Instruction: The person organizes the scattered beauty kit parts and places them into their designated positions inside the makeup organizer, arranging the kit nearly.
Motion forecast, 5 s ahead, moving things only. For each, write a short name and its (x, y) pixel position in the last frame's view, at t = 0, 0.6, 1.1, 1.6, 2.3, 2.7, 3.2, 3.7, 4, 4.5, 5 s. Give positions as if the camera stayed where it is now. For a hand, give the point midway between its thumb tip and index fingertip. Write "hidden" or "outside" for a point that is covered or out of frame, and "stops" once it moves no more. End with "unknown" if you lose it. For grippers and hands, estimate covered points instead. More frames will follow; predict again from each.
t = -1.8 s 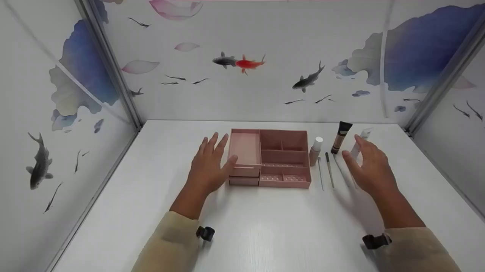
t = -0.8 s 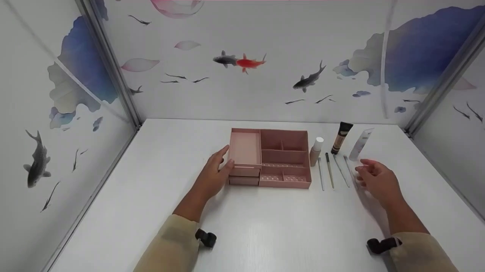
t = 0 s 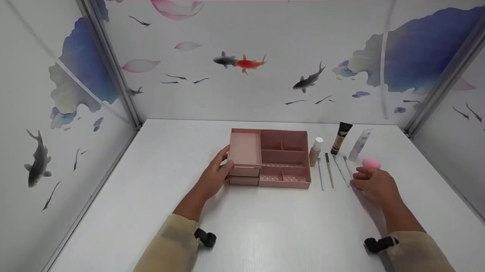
white makeup brush: (350, 172) (350, 172) (350, 172) (349, 169) (342, 160) (332, 156) (304, 151) (283, 147) (270, 144) (252, 138) (243, 140)
right hand: (354, 175) (353, 179) (355, 178) (356, 171) (344, 164) (332, 161) (305, 159) (286, 152) (272, 148) (255, 141) (246, 144)

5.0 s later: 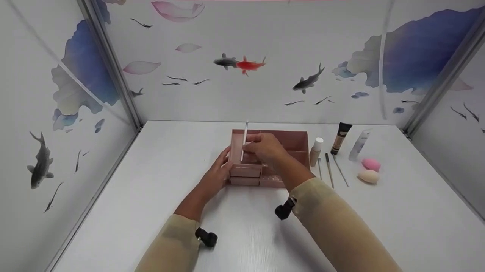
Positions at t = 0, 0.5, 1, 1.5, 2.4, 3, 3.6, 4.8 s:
right hand: (247, 144) (244, 147) (247, 145) (256, 142) (288, 151) (315, 150) (341, 155) (346, 166)

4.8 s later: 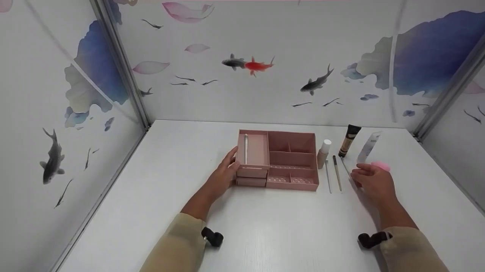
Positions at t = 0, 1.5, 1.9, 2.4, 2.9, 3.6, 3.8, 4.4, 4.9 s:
white makeup brush: (349, 174) (348, 169) (348, 163) (348, 163) (345, 158) (318, 154) (307, 152) (275, 143) (257, 141)
right hand: (354, 169) (354, 171) (352, 167) (349, 165) (343, 158) (319, 155) (308, 153) (277, 143) (261, 141)

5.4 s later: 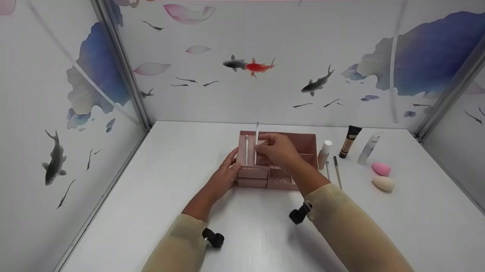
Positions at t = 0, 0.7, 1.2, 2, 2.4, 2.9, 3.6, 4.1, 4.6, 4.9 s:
right hand: (259, 143) (264, 143) (278, 143) (311, 149) (331, 151) (344, 156) (341, 169) (338, 176) (340, 175) (343, 173)

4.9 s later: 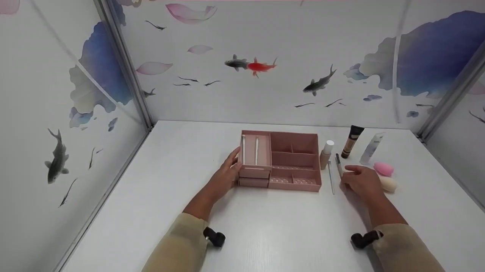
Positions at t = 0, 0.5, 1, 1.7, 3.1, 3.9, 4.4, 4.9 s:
gold makeup brush with dark tip: (341, 172) (344, 163) (341, 156) (314, 160) (270, 146) (260, 149) stops
right hand: (345, 173) (345, 167) (340, 160) (315, 159) (273, 144) (275, 142) (294, 144) (323, 147)

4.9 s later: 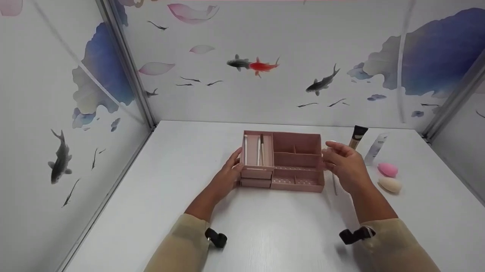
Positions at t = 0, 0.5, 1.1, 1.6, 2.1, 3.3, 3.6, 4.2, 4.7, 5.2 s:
white makeup brush: (335, 184) (335, 184) (335, 184) (335, 184) (335, 178) (343, 171) (344, 168) (343, 159) (334, 158) (309, 159)
right hand: (326, 147) (342, 150) (347, 161) (339, 169) (335, 173) (344, 168) (344, 165) (342, 157) (334, 155) (308, 154)

